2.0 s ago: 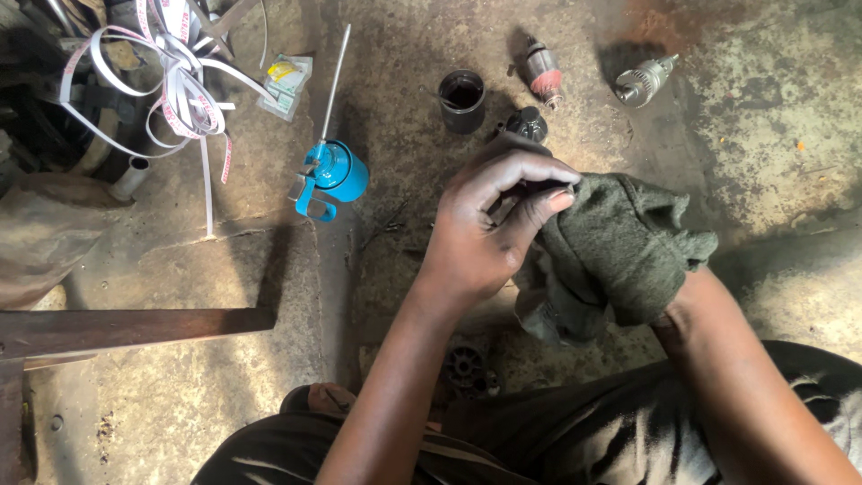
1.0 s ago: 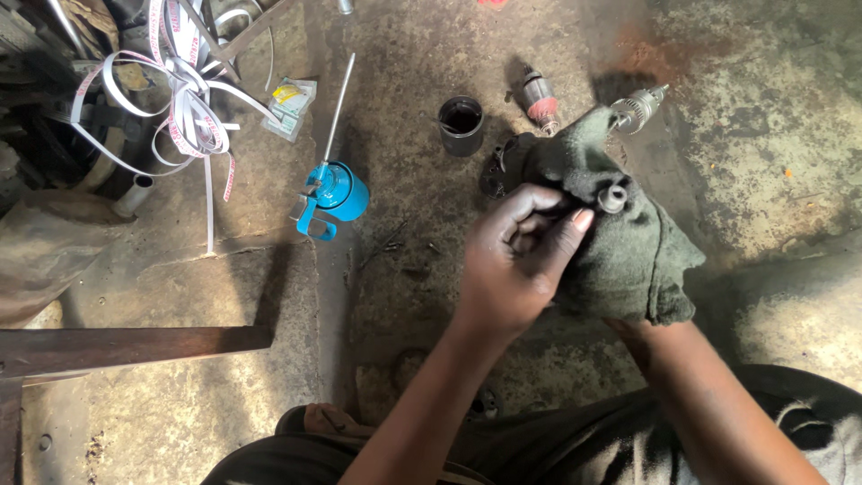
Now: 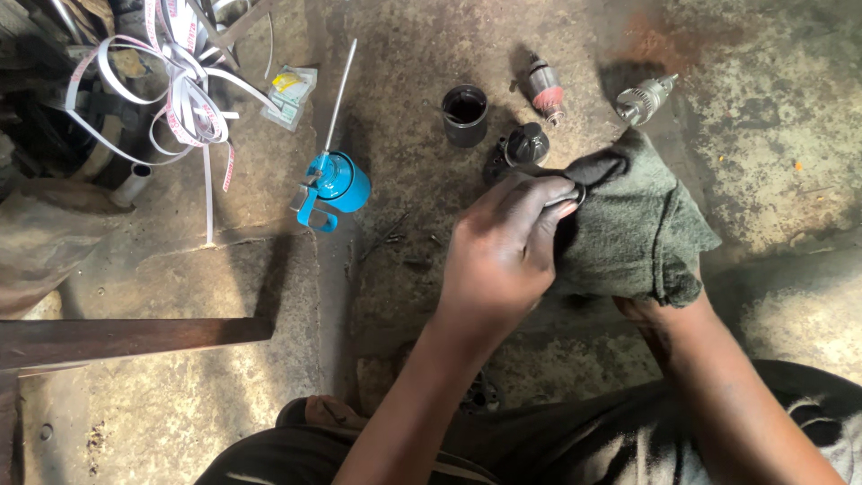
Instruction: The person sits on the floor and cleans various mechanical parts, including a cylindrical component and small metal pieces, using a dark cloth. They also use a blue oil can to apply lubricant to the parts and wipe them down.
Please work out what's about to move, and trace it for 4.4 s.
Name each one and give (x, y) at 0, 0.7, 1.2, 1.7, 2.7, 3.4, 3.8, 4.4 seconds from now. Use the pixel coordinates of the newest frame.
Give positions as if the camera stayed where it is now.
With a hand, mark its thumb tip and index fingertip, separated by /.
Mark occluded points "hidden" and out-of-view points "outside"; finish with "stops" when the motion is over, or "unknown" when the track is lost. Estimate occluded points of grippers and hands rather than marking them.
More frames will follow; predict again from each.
dark green cloth: (630, 226) (641, 241) (615, 241) (621, 244) (753, 197) (746, 190) (721, 187) (628, 210)
long metal bolt: (576, 194) (578, 206) (566, 200) (578, 222) (437, 107) (448, 116) stops
long metal bolt: (384, 234) (384, 234) (384, 234) (384, 234) (384, 234) (384, 234) (384, 234) (455, 186)
left hand: (555, 209)/(563, 186) (573, 215)/(574, 207) (547, 187)/(540, 207) (567, 208)/(556, 200) (443, 109)/(417, 99) (401, 160)/(393, 139) (366, 271)/(363, 267) (453, 222)/(459, 223)
right hand: (596, 230)/(597, 193) (587, 240)/(591, 200) (597, 239)/(585, 204) (600, 209)/(583, 183) (814, 167)/(791, 148) (807, 159)/(786, 140) (798, 155)/(769, 141) (674, 181)/(631, 174)

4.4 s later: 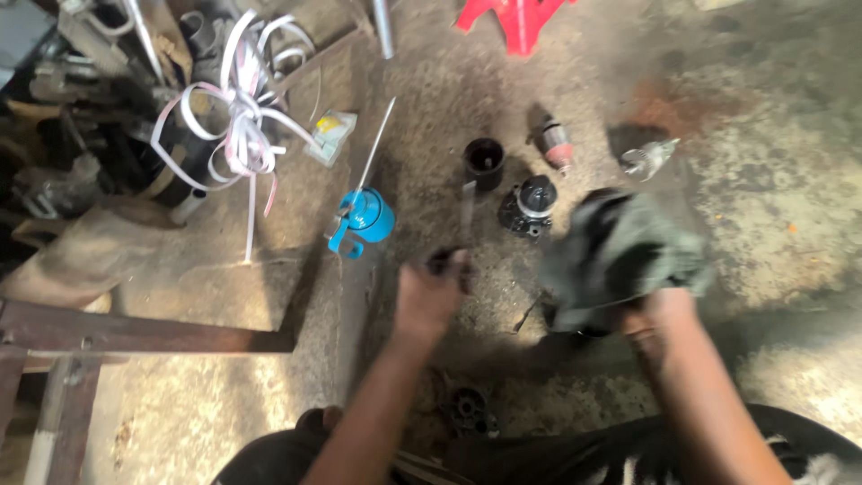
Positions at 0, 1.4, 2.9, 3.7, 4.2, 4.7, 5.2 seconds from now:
dark green cloth: (622, 256) (670, 261) (650, 275) (599, 260) (608, 259) (585, 267) (598, 262)
long metal bolt: (466, 222) (600, 230) (611, 324) (573, 265) (571, 257) (579, 227) (561, 265)
left hand: (463, 254)/(468, 256) (565, 273)/(559, 275) (589, 326)/(586, 310) (567, 284)/(565, 289) (562, 275)/(550, 266) (541, 265)/(543, 252) (554, 264)/(553, 292)
right hand: (663, 232)/(626, 224) (618, 233)/(620, 220) (634, 282)/(635, 254) (599, 230)/(586, 230) (611, 236)/(602, 229) (577, 258)/(573, 241) (592, 241)/(589, 229)

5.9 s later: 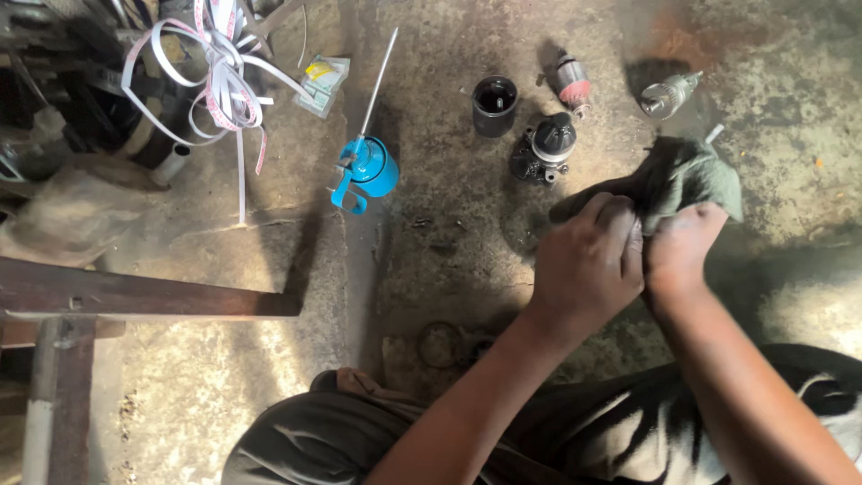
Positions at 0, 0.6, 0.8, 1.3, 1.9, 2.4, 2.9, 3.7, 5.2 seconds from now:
dark green cloth: (677, 182) (669, 179) (656, 190) (631, 163) (652, 196) (627, 226) (618, 232) (622, 241) (711, 213)
long metal bolt: (680, 168) (615, 147) (620, 151) (669, 170) (768, 248) (511, 165) (514, 168) (529, 187) (441, 231)
left hand: (633, 225)/(623, 227) (578, 187)/(572, 200) (582, 189)/(579, 200) (610, 205)/(610, 204) (668, 275)/(675, 271) (546, 186)/(552, 176) (555, 186)/(550, 174) (557, 192)/(565, 194) (470, 228)/(455, 227)
right hand: (671, 173)/(655, 173) (733, 143)/(672, 129) (674, 164)/(658, 158) (660, 182)/(629, 162) (641, 183)/(627, 172) (574, 203)/(555, 188) (556, 264)/(555, 193) (562, 238)/(563, 199) (732, 122)/(716, 112)

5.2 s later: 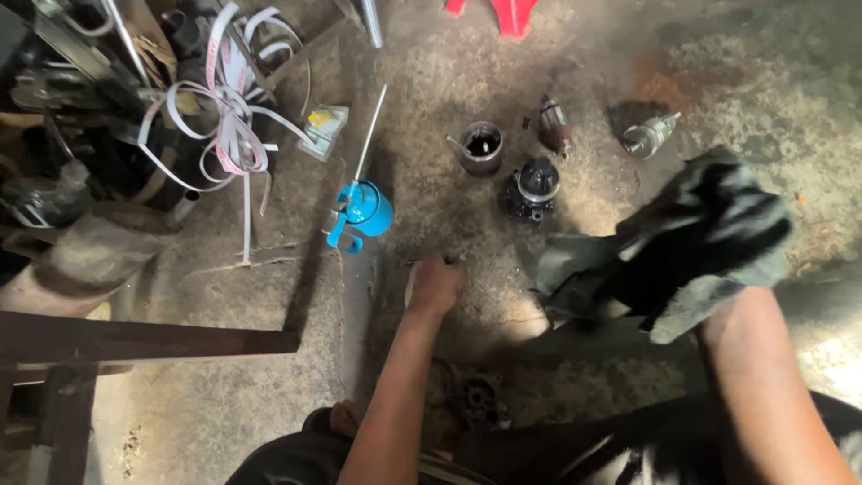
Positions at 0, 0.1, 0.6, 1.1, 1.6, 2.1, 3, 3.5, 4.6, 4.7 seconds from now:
dark green cloth: (687, 245) (709, 236) (709, 238) (711, 236) (694, 238) (654, 246) (576, 267) (561, 264) (585, 263) (583, 267)
long metal bolt: (434, 260) (443, 243) (470, 112) (468, 123) stops
short dark screw: (431, 281) (431, 281) (431, 281) (431, 281) (439, 266) (446, 251) (517, 241) (516, 245) (522, 229) (523, 233)
left hand: (461, 257)/(447, 255) (456, 260)/(453, 255) (463, 135)/(461, 119) (441, 169)/(447, 129) (427, 290)/(441, 268) (455, 253)/(454, 237) (512, 238)/(515, 220) (511, 242)/(515, 223) (524, 240)/(519, 221) (523, 242)/(520, 223)
right hand: (700, 160)/(687, 149) (726, 153)/(711, 143) (725, 166)/(714, 157) (730, 158)/(720, 146) (704, 169)/(695, 154) (642, 199)/(634, 180) (531, 265)/(521, 241) (532, 268)/(517, 254) (541, 265)/(534, 232) (540, 267)/(531, 233)

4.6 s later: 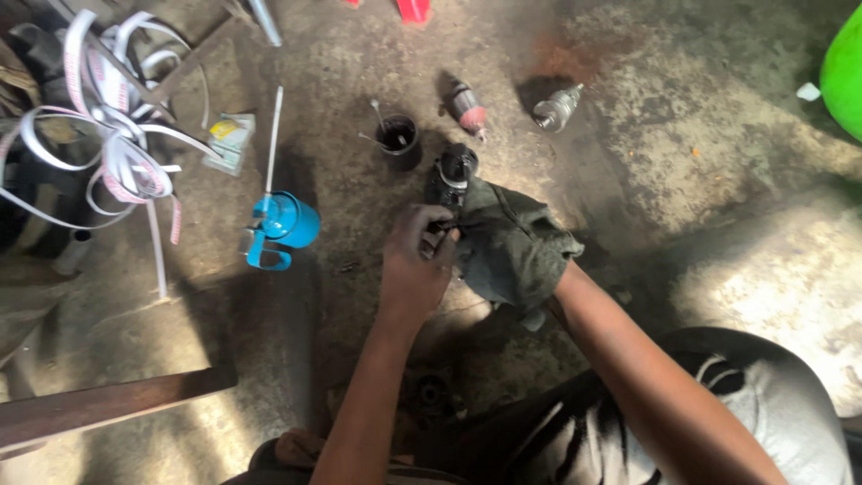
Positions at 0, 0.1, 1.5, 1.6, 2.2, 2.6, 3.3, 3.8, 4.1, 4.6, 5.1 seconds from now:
dark green cloth: (515, 249) (513, 254) (508, 248) (505, 244) (508, 248) (500, 241) (496, 257) (491, 250) (483, 256) (513, 260) (507, 265)
short dark screw: (447, 226) (449, 230) (461, 240) (459, 230) (458, 238) (447, 234) (447, 238) (456, 241) (461, 242) (471, 245) (458, 243)
left hand: (452, 237)/(444, 219) (451, 239)/(444, 220) (470, 245)/(460, 237) (468, 235)/(456, 229) (468, 244)/(452, 232) (458, 244)/(449, 228) (450, 247)/(446, 233) (449, 248)/(446, 234) (433, 233)/(444, 264) (461, 249)/(462, 231) (452, 251)/(450, 232)
right hand: (473, 258)/(461, 226) (472, 261)/(459, 228) (466, 247)/(458, 189) (461, 231)/(450, 181) (464, 236)/(449, 186) (456, 250)/(449, 189) (449, 261)/(459, 204) (460, 262)/(448, 215) (459, 258)/(452, 242) (480, 285)/(470, 250) (466, 242)/(454, 225)

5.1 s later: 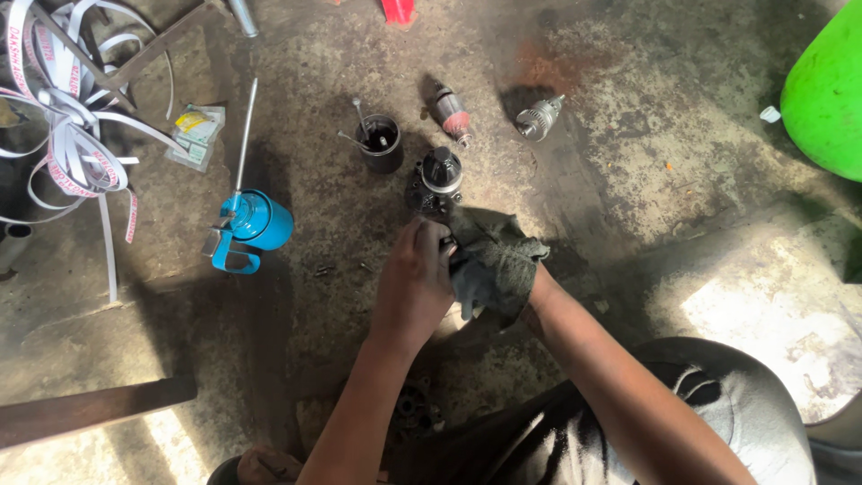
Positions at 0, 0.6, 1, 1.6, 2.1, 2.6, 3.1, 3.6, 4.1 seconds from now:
dark green cloth: (494, 267) (469, 248) (489, 251) (507, 244) (478, 240) (483, 242) (488, 244) (494, 235) (491, 236)
blue oil can: (256, 222) (256, 222) (256, 222) (256, 222) (256, 222) (243, 242) (280, 252) (277, 249) (273, 248)
left hand: (439, 251)/(438, 232) (421, 219)/(428, 253) (434, 222)/(435, 244) (433, 210)/(439, 244) (333, 204)/(319, 227) (183, 226)/(204, 256) (178, 225)/(189, 239) (210, 215)/(210, 261) (211, 217)/(214, 258)
right hand: (453, 243)/(440, 224) (480, 214)/(452, 207) (446, 247)/(439, 204) (463, 279)/(460, 189) (489, 226)/(475, 204) (490, 204)/(466, 203) (507, 199)/(481, 205) (503, 192)/(480, 188) (499, 195)/(478, 194)

